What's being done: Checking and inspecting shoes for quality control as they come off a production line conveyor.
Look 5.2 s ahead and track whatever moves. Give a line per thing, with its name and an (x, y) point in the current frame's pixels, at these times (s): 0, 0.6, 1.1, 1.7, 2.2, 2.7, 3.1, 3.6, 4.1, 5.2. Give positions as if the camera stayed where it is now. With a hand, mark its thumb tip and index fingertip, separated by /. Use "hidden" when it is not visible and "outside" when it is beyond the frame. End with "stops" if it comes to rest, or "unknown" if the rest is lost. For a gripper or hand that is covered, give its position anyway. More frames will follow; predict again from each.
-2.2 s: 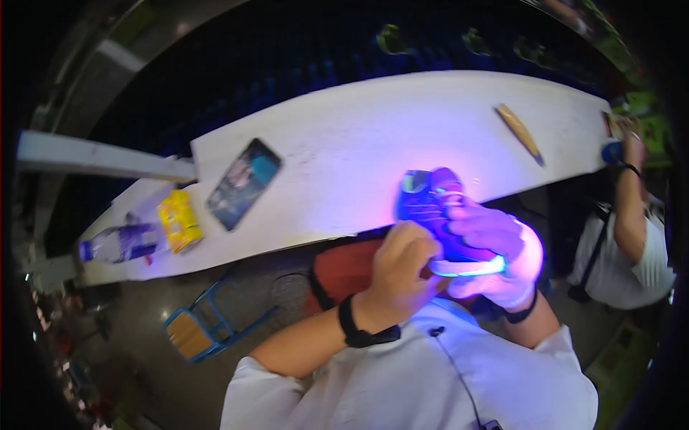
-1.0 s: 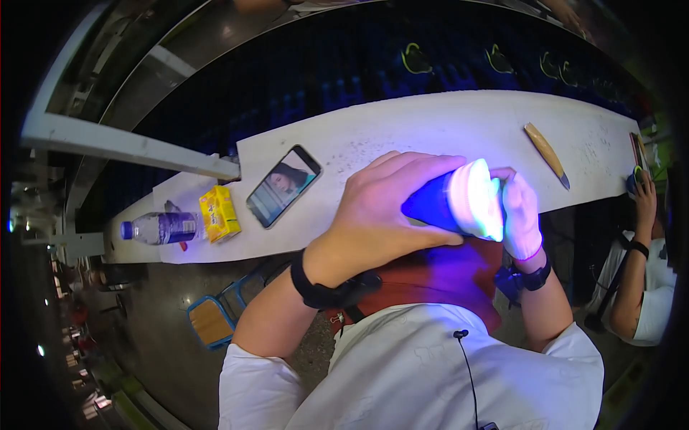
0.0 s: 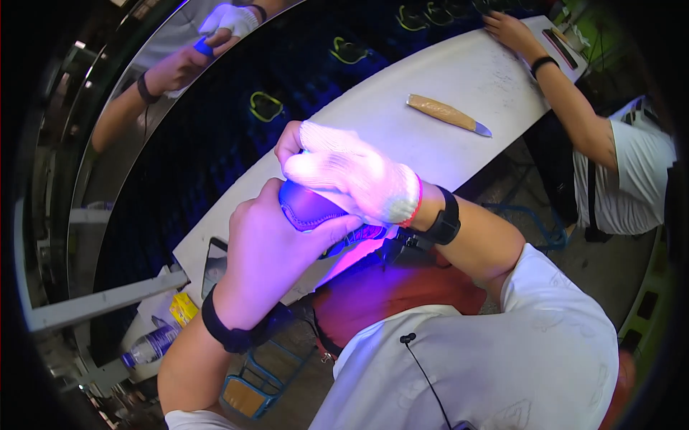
blue sneaker upper: (318, 210) (378, 285) (312, 264) hidden hidden hidden hidden hidden hidden hidden
white and lime shoe sole: (342, 200) (400, 293) (344, 279) hidden hidden hidden hidden hidden hidden hidden
blue sneaker upper: (266, 107) (266, 107) (266, 107) (266, 107) (251, 124) (298, 239) (317, 193) (321, 255) (323, 292) (326, 298)
white and lime shoe sole: hidden hidden hidden outside outside (95, 70) (402, 219) (391, 278) (358, 308) (330, 321)
left hand: (341, 221)/(301, 190) (364, 282)/(370, 249) (321, 292)/(287, 263) (294, 254)/(250, 230) (268, 113)/(247, 130) (297, 236)/(306, 223) (344, 196)/(323, 198) (362, 261)/(337, 270) (356, 326)/(327, 311) (289, 330)/(296, 309)
right hand: (288, 168)/(293, 175) (393, 328)/(356, 251) (358, 277)/(336, 237) unknown

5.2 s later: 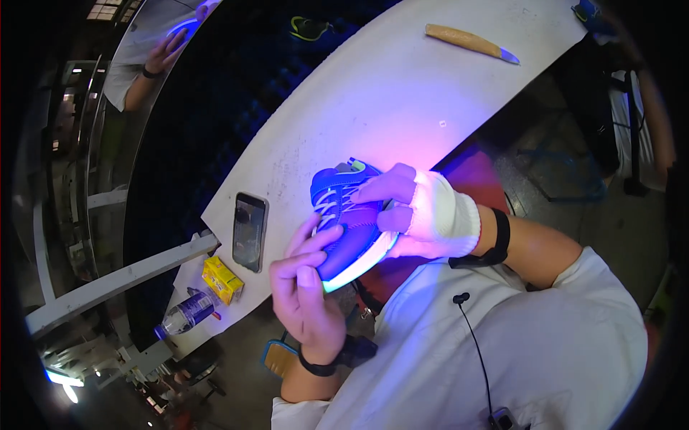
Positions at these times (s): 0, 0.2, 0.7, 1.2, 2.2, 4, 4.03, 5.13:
blue sneaker upper: (347, 215) (348, 217) (341, 205) (320, 217) (370, 186) (303, 202) (305, 201) (395, 116)
white and lime shoe sole: (362, 261) (354, 272) (342, 273) (342, 262) (430, 212) (359, 164) (358, 160) (407, 118)
left hand: (315, 272)/(323, 249) (385, 294)/(338, 240) (367, 282)/(328, 251) (345, 285)/(315, 258) (425, 225)/(398, 195) (380, 205)/(328, 148) (381, 201)/(328, 147) (419, 187)/(356, 128)
right hand: (382, 255)/(381, 224) (382, 255)/(378, 231) (378, 251)/(383, 229) (361, 250)/(364, 210) (437, 259)/(421, 178) (367, 223)/(324, 128) (357, 222)/(315, 136) (379, 98)/(333, 95)

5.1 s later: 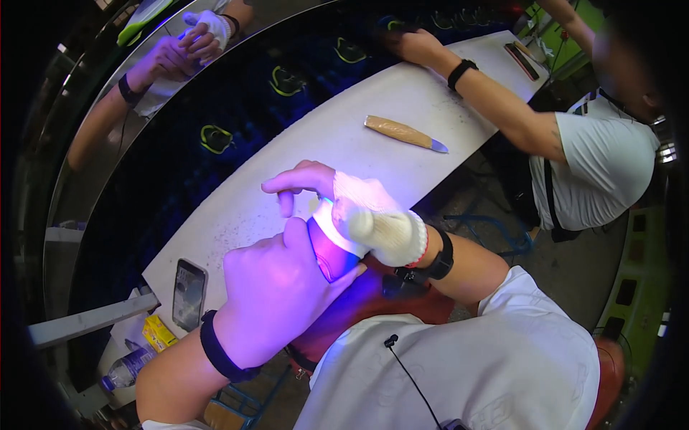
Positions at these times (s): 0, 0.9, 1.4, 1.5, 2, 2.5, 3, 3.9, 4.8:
blue sneaker upper: (332, 249) (275, 289) hidden hidden hidden hidden hidden hidden hidden
white and lime shoe sole: (339, 228) (310, 312) hidden hidden hidden hidden hidden hidden hidden
blue sneaker upper: (216, 140) (216, 140) (216, 140) (216, 140) (209, 156) (232, 170) (291, 207) (308, 263) (308, 287)
white and lime shoe sole: hidden (132, 27) (132, 27) (132, 27) (127, 28) (122, 29) (334, 177) (337, 307) (339, 331)
left hand: (346, 274)/(295, 224) (280, 329)/(213, 285) (266, 292)/(218, 267) (257, 296)/(215, 274) (215, 162)/(186, 165) (207, 167)/(224, 162) (282, 234)/(264, 219) (319, 318)/(305, 314) (336, 352)/(309, 345)
right hand: (319, 219)/(279, 199) (333, 268)/(302, 272) unknown

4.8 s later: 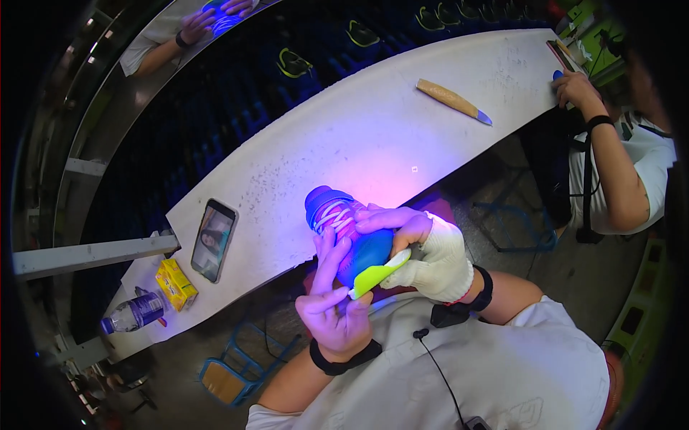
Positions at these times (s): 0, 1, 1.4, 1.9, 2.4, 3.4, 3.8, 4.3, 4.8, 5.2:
blue sneaker upper: (347, 231) (328, 236) (324, 233) (292, 238) (299, 241) (355, 211) (403, 186) (315, 205) (290, 202) (299, 175)
white and lime shoe sole: (379, 273) (317, 290) (307, 288) (299, 281) (318, 287) (408, 242) (440, 213) (365, 185) (342, 167) (335, 174)
left hand: (372, 298)/(343, 289) (350, 319)/(306, 261) (325, 301)/(290, 273) (297, 294)/(260, 235) (310, 307)/(283, 239) (406, 253)/(375, 250) (416, 227)/(396, 213) (342, 237)/(307, 162) (337, 226)/(298, 186) (324, 194)/(296, 161)
right hand: (377, 283)/(395, 254) (340, 279)/(340, 256) (331, 284)/(342, 250) (321, 273)/(328, 248) (335, 267)/(348, 239) (390, 274)/(383, 216) (462, 213)/(454, 188) (397, 150)/(384, 158) (329, 112)/(314, 126) (273, 142)/(281, 146)

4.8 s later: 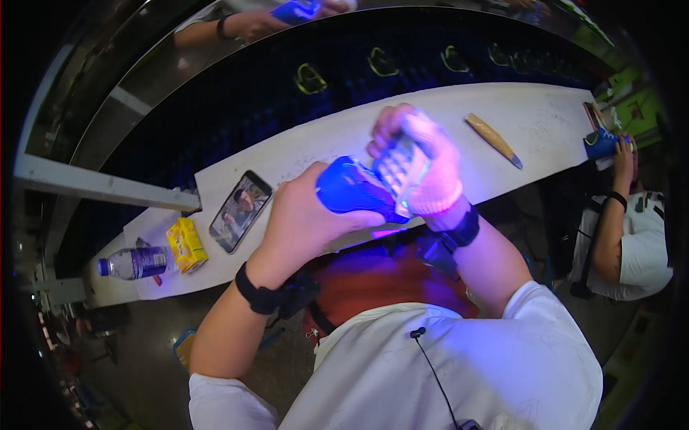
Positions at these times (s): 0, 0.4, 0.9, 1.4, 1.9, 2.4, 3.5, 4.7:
blue sneaker upper: (353, 189) (358, 171) (445, 214) (358, 239) (375, 225) (361, 236) (367, 234) (375, 216)
white and lime shoe sole: (401, 172) (390, 176) (459, 196) (368, 270) (389, 251) (369, 257) (373, 257) (389, 230)
wooden-handled knife tool: (493, 140) (493, 140) (493, 140) (493, 140) (479, 130) (408, 204) (428, 191) (462, 120)
left hand: (383, 224)/(352, 178) (374, 192)/(352, 155) (437, 248)/(416, 197) (374, 299)/(346, 213) (381, 273)/(352, 222) (375, 261)/(358, 215) (378, 254)/(369, 221) (368, 251)/(345, 217)
right hand: (406, 119)/(388, 128) (350, 130)/(351, 136) (492, 176)/(427, 154) (373, 281)/(382, 204) (477, 129)/(486, 118) (448, 126)/(405, 122) (454, 131)/(418, 146) (455, 125)/(464, 114)

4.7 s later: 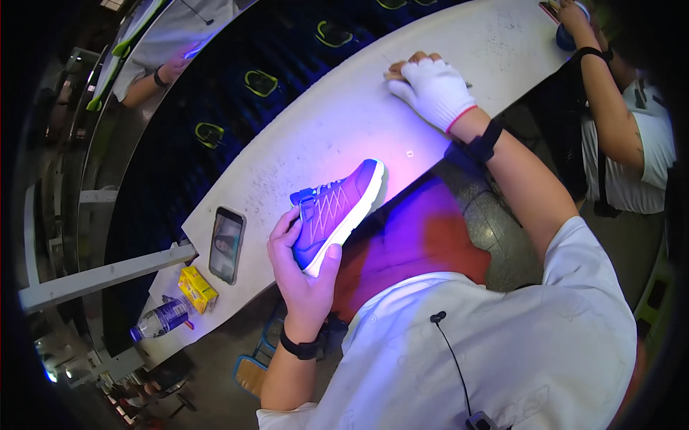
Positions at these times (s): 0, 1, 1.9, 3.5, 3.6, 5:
blue sneaker upper: (332, 212) (347, 212) (329, 210) hidden hidden hidden
white and lime shoe sole: (351, 220) (374, 223) (363, 221) hidden hidden hidden
blue sneaker upper: (209, 135) (209, 135) (209, 135) (280, 181) (312, 197) (319, 229)
white and lime shoe sole: hidden hidden (85, 105) hidden hidden (260, 303)
wooden-handled knife tool: (396, 73) (405, 82) (423, 84) stops
left hand: (338, 247)/(302, 225) (366, 241)/(331, 220) (335, 231)/(304, 215) (232, 180)/(258, 176) (278, 210)/(294, 210) (336, 283)/(313, 279)
right hand: (392, 80)/(399, 65) (404, 90)/(404, 67) (384, 213)/(358, 163) (122, 48)/(145, 26) (131, 38)/(124, 25) (343, 276)/(356, 251)

